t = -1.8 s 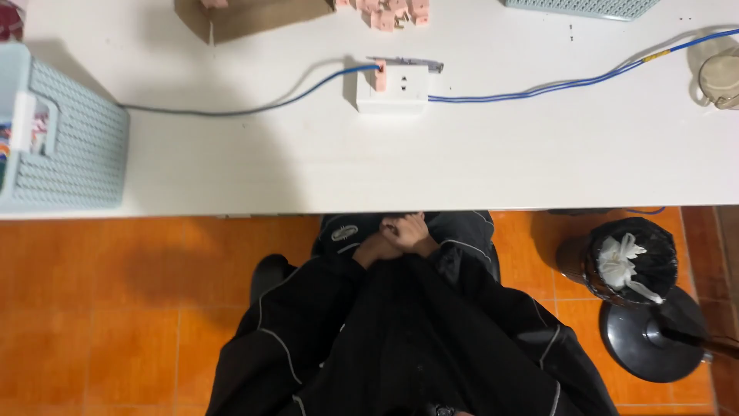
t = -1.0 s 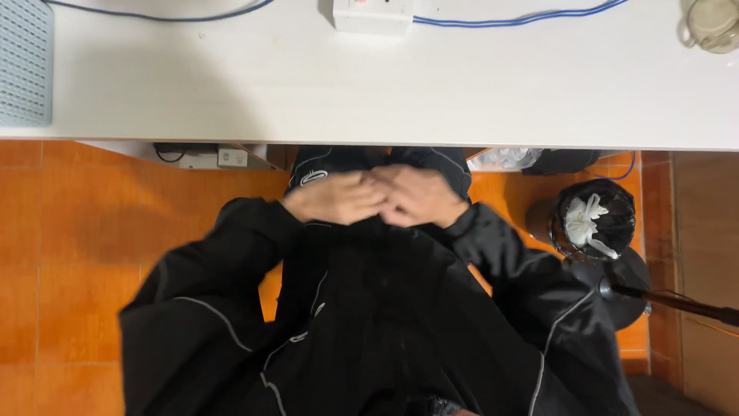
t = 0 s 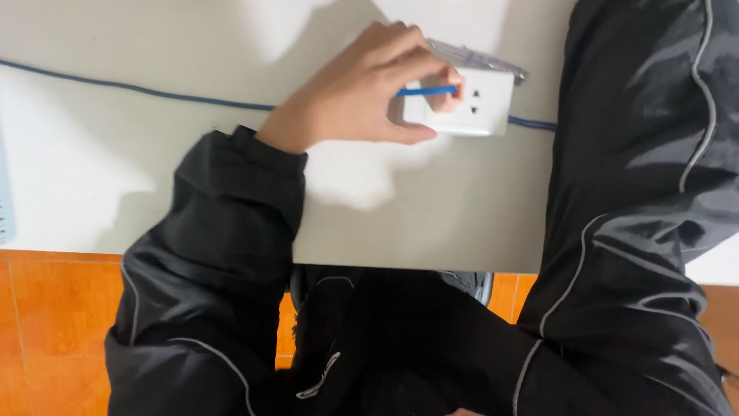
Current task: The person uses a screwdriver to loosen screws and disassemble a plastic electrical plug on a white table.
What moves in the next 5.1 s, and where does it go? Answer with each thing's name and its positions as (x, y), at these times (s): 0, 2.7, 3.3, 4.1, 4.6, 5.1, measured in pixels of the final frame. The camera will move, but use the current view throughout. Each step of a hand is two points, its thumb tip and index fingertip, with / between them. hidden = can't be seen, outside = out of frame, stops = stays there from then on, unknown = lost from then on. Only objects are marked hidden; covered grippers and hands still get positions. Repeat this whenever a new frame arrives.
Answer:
pink plug with blue cable: (448, 92) (448, 92) (452, 86) (504, 74) (509, 80) (494, 93)
left hand: (430, 130)/(443, 78) (434, 140)/(449, 60) (429, 126)/(426, 64) (433, 131)/(431, 66) stops

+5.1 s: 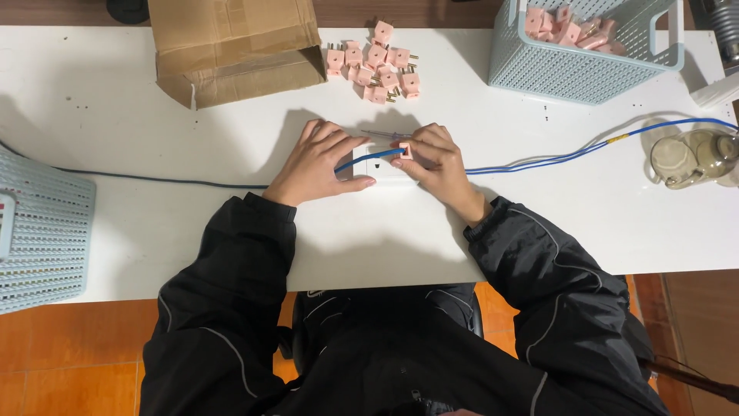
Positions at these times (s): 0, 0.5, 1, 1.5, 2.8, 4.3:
right hand: (391, 162)/(395, 147) (392, 163)/(395, 147) (385, 175)/(395, 132) (382, 189)/(388, 144) (385, 188)/(385, 140) (387, 184)/(392, 141)

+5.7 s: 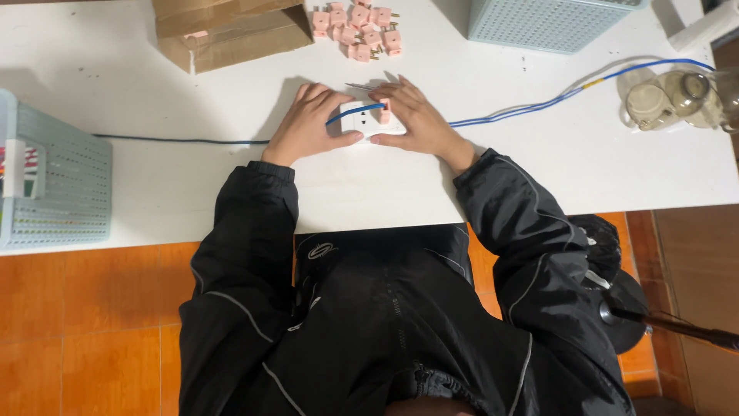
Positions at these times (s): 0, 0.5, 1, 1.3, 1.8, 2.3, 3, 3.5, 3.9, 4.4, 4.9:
left hand: (360, 137)/(350, 102) (370, 138)/(360, 101) stops

